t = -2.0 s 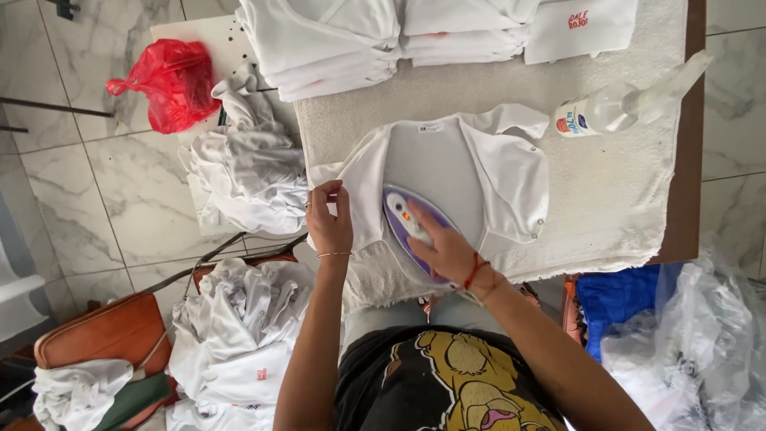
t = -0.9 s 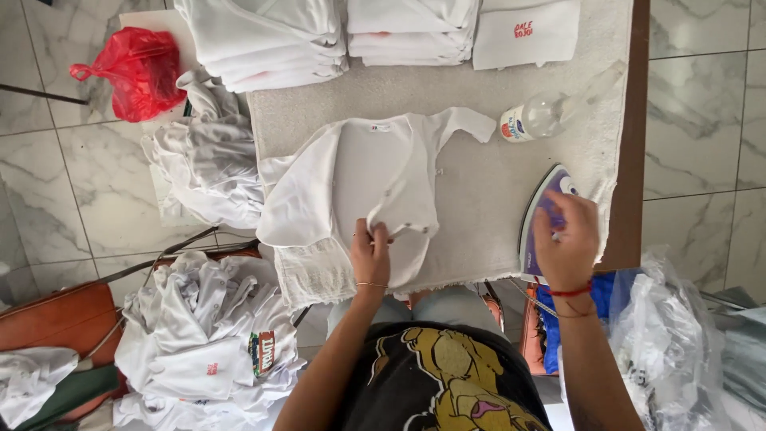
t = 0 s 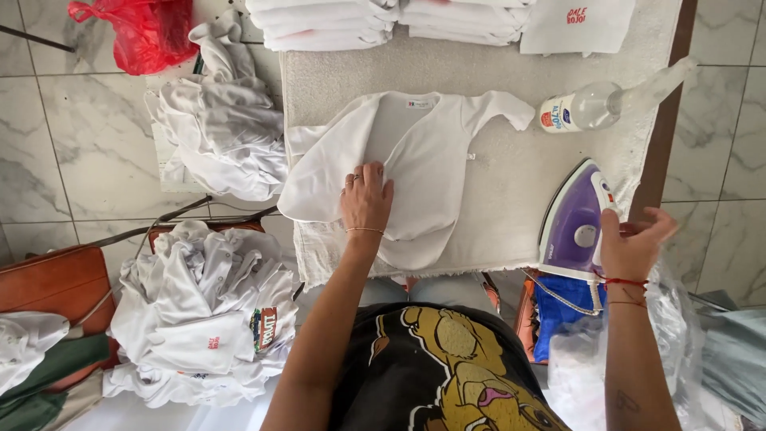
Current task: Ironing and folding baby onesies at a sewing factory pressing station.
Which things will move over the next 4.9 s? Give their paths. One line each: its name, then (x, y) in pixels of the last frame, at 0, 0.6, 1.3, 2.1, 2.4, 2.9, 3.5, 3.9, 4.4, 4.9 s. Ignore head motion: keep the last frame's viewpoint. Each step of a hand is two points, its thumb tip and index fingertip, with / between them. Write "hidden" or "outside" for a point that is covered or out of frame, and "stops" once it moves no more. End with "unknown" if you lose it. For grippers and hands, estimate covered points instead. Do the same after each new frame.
purple and white steam iron: (579, 223) (431, 177) (411, 179) (430, 163) (393, 177) (425, 201) (481, 216) (597, 230) (609, 207) (609, 207)
white baby onesie with orange bear print: (401, 177) (387, 170) (381, 170) (384, 170) (393, 168) (386, 173) (396, 176) (403, 172) (403, 174) (416, 163)
left hand: (390, 185)/(377, 172) (375, 166)/(363, 164) (367, 163)/(360, 164) (348, 164)/(342, 167) (348, 163)/(341, 168) (349, 168)/(343, 170) (373, 182)/(368, 181) (396, 194)/(385, 193) (386, 185)/(383, 187) (484, 156)/(496, 109)
right hand: (604, 213)/(647, 209) (430, 169)/(456, 146) (412, 168)/(436, 146) (434, 151)/(458, 132) (392, 170)/(417, 150) (421, 196)/(439, 168) (482, 213)/(496, 182) (614, 226)/(626, 201) (590, 188)/(592, 181) (542, 125)/(544, 126)

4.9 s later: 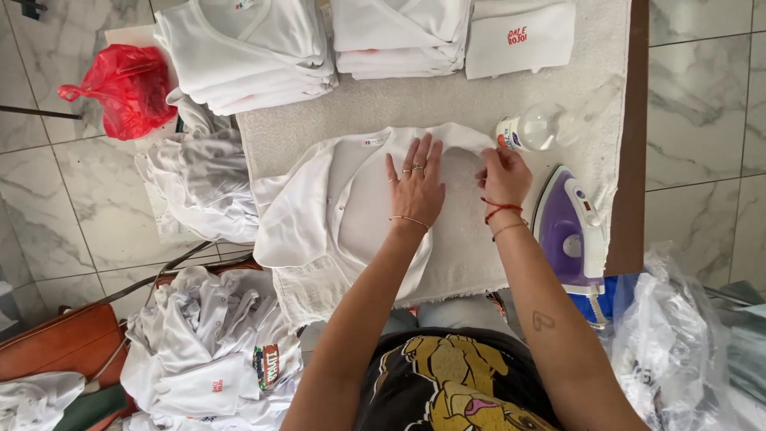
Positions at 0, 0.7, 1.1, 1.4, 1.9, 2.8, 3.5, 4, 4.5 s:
purple and white steam iron: (570, 230) (570, 230) (570, 230) (542, 212) (450, 167) (554, 214) stops
white baby onesie with orange bear print: (365, 206) (365, 203) (365, 203) (353, 215) (365, 214) (336, 229) (370, 212) (380, 218) (348, 194)
clear plastic spray bottle: (545, 127) (580, 104) (602, 104) stops
left hand: (437, 188)/(438, 143) (473, 196)/(470, 147) (480, 169)/(489, 153) (429, 140)/(419, 134) (349, 139)/(344, 138) (264, 244)/(255, 252) (347, 203)/(362, 192) (355, 168)/(349, 161) (300, 165)/(260, 158)
right hand: (486, 152)/(491, 152) (583, 93)/(607, 75) (583, 193)/(623, 184) (530, 215)/(554, 185) (433, 157)/(447, 129) (508, 203)/(532, 178) (364, 237)/(381, 218) (426, 207)/(425, 203) (542, 166)/(524, 177)

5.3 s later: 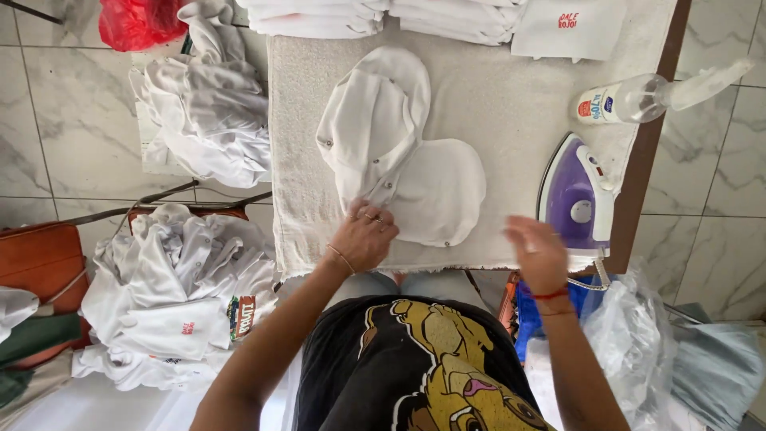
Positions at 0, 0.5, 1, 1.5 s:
clear plastic spray bottle: (643, 98) (648, 98) (682, 150) (546, 300)
left hand: (387, 236)/(390, 232) (465, 223)/(470, 214) (480, 217)/(480, 212) (402, 297)/(406, 289)
right hand: (503, 230)/(506, 224) (681, 78)/(746, 62) (743, 121)/(758, 115) (508, 277)/(504, 262)

